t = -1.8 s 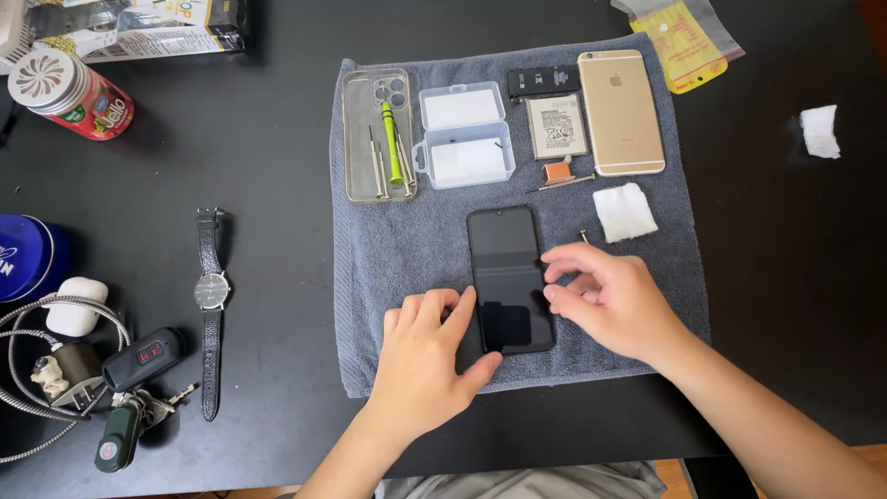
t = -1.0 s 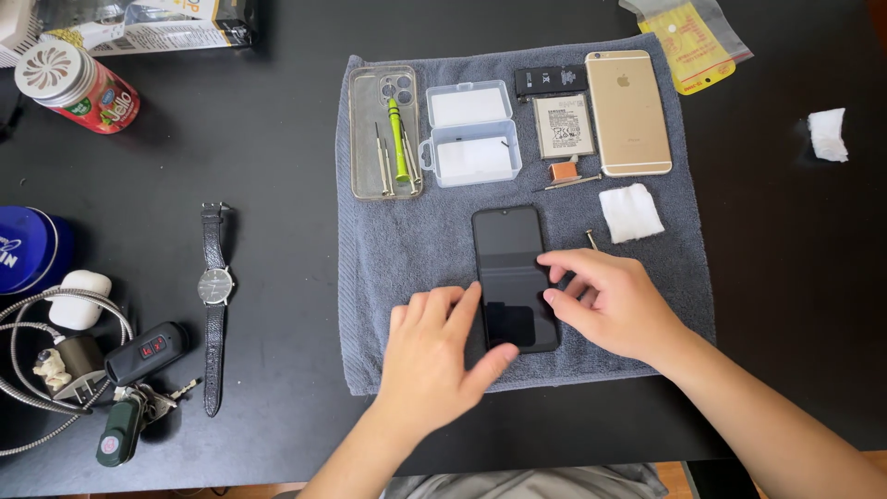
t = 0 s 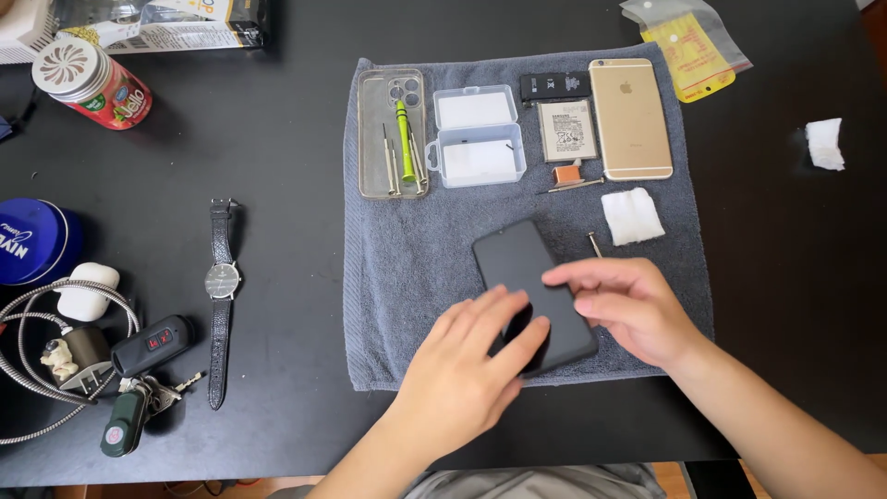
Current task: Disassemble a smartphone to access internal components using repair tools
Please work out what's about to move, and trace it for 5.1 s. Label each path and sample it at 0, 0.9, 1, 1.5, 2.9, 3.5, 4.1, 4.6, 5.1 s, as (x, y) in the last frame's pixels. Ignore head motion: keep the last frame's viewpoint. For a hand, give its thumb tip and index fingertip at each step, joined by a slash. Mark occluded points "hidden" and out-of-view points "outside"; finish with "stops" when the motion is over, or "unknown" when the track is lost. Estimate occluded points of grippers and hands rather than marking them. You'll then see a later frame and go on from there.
black smartphone body: (534, 295) (519, 343) (518, 342) (516, 336) (533, 343) (516, 334) stops
left hand: (507, 377)/(539, 325) (495, 361)/(472, 362) (495, 356)/(468, 356) (488, 347)/(455, 351) (503, 373)/(498, 309) (442, 373)/(484, 362) (468, 370)/(441, 375) (469, 365)/(441, 371) (465, 371)/(446, 371)
right hand: (578, 304)/(549, 281) (544, 335)/(531, 319) (544, 333)/(532, 317) (545, 324)/(537, 310) (573, 309)/(551, 290) (543, 329)/(556, 313) (550, 320)/(553, 318) stops

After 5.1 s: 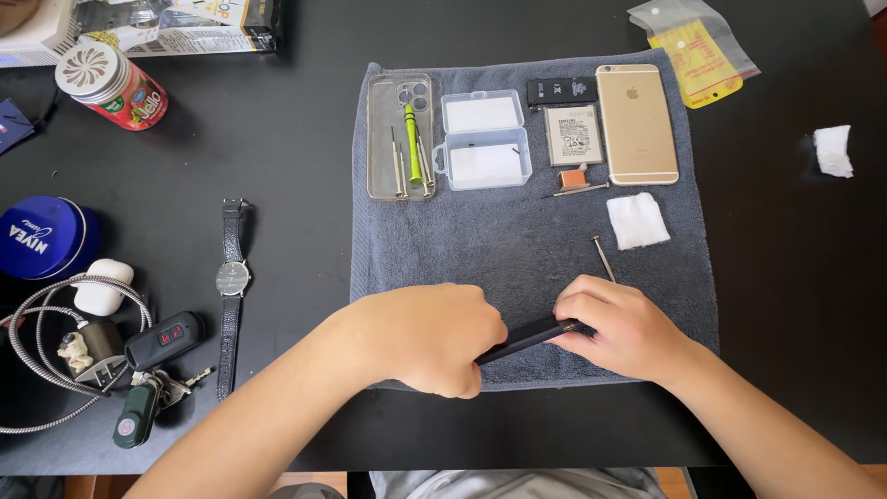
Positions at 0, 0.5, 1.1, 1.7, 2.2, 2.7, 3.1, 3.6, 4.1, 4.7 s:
black smartphone body: (524, 338) (529, 339) (551, 337) (580, 334) (602, 332) (598, 332) (596, 332) (592, 333) (526, 335) (522, 317)
left hand: (471, 370)/(453, 369) (480, 363)/(467, 369) (514, 367)/(494, 362) (582, 353)/(572, 328) (586, 341)/(580, 319) (591, 347)/(586, 326) (596, 344)/(593, 320) (571, 352)/(560, 341) (438, 357)/(479, 340) (459, 343)/(482, 322)
right hand: (554, 324)/(561, 320) (552, 330)/(564, 326) (564, 334)/(547, 330) (570, 334)/(569, 329) (566, 339)/(560, 309) (571, 326)/(576, 321) (568, 325)/(565, 317) (572, 334)/(561, 337) (560, 337)/(550, 323) (538, 331)/(528, 277)

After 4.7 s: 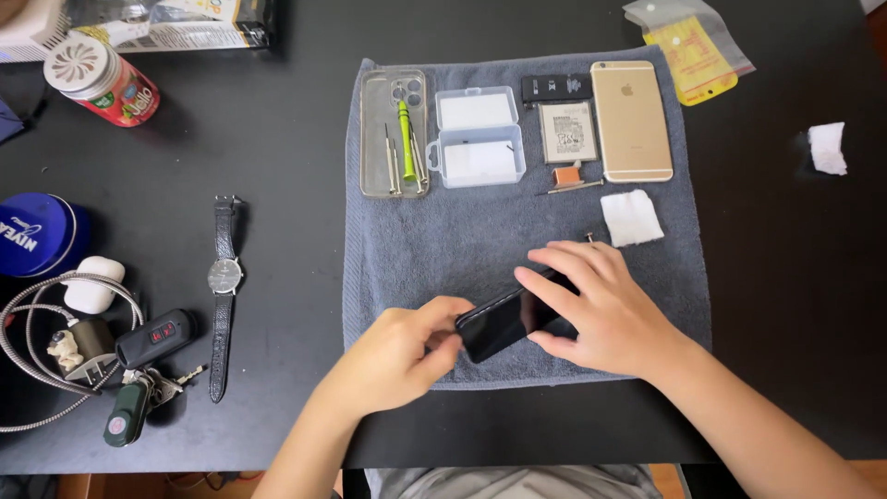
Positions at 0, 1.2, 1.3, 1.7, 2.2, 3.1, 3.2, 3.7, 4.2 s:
black smartphone body: (516, 315) (543, 364) (541, 365) (544, 369) (541, 358) (528, 337) (527, 337) (526, 330) (568, 314)
left hand: (452, 341)/(475, 320) (510, 392)/(532, 312) (511, 396)/(529, 314) (505, 403)/(519, 303) (496, 416)/(498, 285) (517, 401)/(487, 272) (508, 391)/(487, 271) (499, 377)/(503, 277) (568, 415)/(545, 288)
right hand: (532, 329)/(521, 275) (531, 388)/(527, 298) (532, 396)/(527, 299) (535, 392)/(539, 301) (528, 389)/(535, 293) (525, 413)/(518, 304) (528, 409)/(521, 301) (528, 402)/(524, 302) (573, 327)/(541, 290)

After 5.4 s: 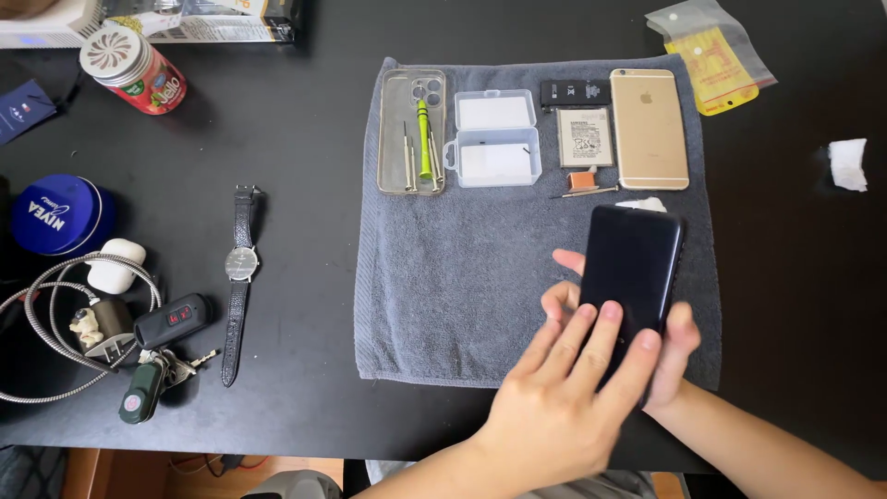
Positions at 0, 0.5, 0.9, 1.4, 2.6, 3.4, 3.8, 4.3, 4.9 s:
black smartphone body: (626, 294) (594, 299) (538, 310) (538, 313) (533, 315) (532, 317) (537, 317) (547, 300) (533, 307)
dark phone back cover: hidden (595, 296) (538, 309) (538, 312) (536, 267) (404, 289) (392, 307) (368, 315) (363, 285)
white battery with yellow edges: hidden hidden hidden hidden (542, 315) (540, 317) (545, 316) (557, 304) (538, 317)
left hand: (621, 393)/(651, 340) (541, 375)/(532, 269) (494, 361)/(509, 277) (501, 350)/(509, 300) (456, 267)/(476, 259) (362, 320)/(354, 296) (332, 304)/(352, 291) (393, 292)/(370, 301) (439, 317)/(436, 307)
right hand: (692, 316)/(562, 258) (579, 325)/(558, 257) (570, 316)/(571, 245) (572, 348)/(555, 290) (606, 271)/(596, 254) (555, 359)/(535, 294) (560, 352)/(539, 293) (568, 341)/(558, 277) (545, 353)/(552, 294)

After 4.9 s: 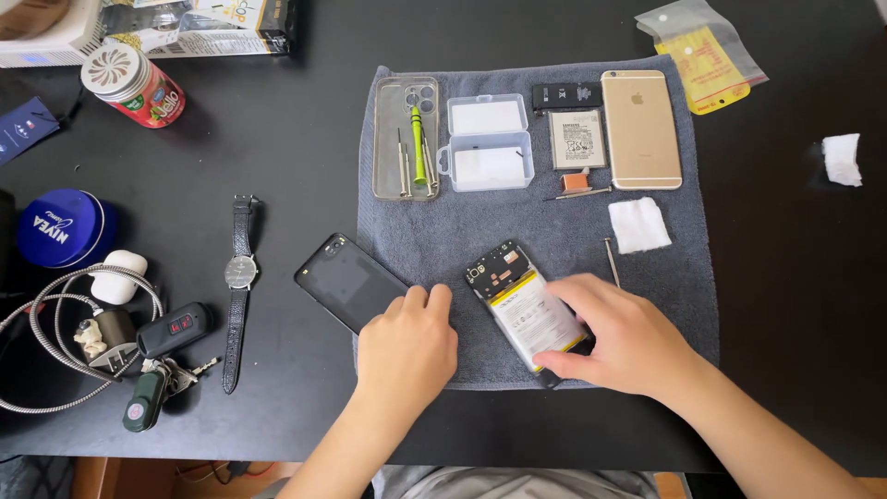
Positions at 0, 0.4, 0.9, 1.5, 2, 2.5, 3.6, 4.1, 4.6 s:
dark phone back cover: (360, 292) (425, 280) stops
small black SIM tray: hidden hidden hidden hidden hidden (549, 244) (589, 243) (510, 160) (480, 171)
left hand: (437, 322)/(434, 312) (414, 365)/(442, 358) (546, 404)/(508, 314) (529, 392)/(527, 319) (510, 369)/(491, 299) (516, 364)/(513, 331) (584, 394)/(566, 310) (564, 418)/(572, 361) (563, 421)/(573, 359)
right hand: (543, 357)/(548, 297) (606, 278)/(618, 263) (612, 280)/(603, 248) (584, 276)/(580, 253) (558, 254)/(551, 238) (559, 252)/(554, 247) (614, 258)/(617, 249) (534, 172)/(543, 165) (519, 166)/(523, 160)

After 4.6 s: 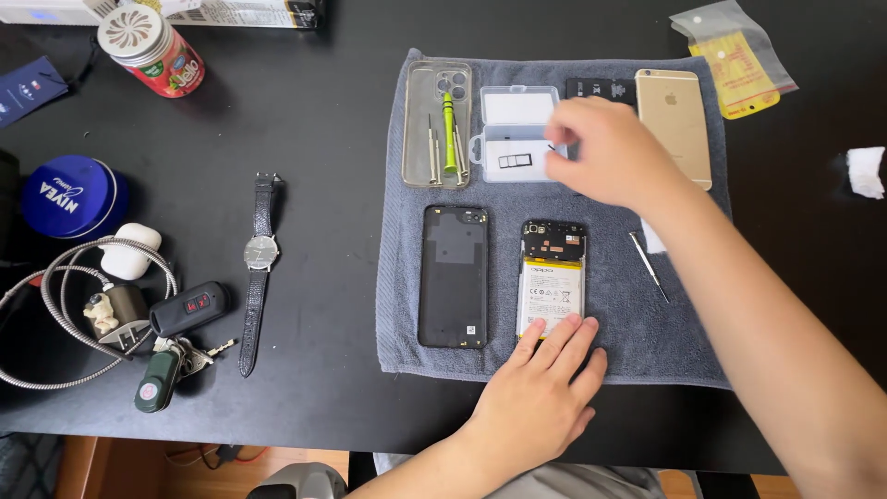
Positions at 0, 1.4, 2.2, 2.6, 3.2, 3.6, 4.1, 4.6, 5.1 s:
white battery with yellow edges: (552, 297) (552, 297) (563, 298) (573, 301) (570, 288) (566, 175) (500, 104) (518, 104) (518, 104)
left hand: (589, 416)/(603, 355) (546, 370)/(544, 318) (551, 322)/(578, 290) (556, 339)/(565, 297) (547, 365)/(569, 331) (563, 459)/(576, 452) (556, 458)/(576, 454) (558, 456)/(576, 454) (546, 408)/(547, 388)
right hand: (556, 158)/(561, 152) (636, 264)/(637, 245) (608, 295)/(602, 295) (583, 345)/(586, 323) (608, 301)/(601, 288) (592, 177)/(602, 178) (536, 101)/(537, 120) (536, 127)/(544, 132) (618, 259)/(614, 219)

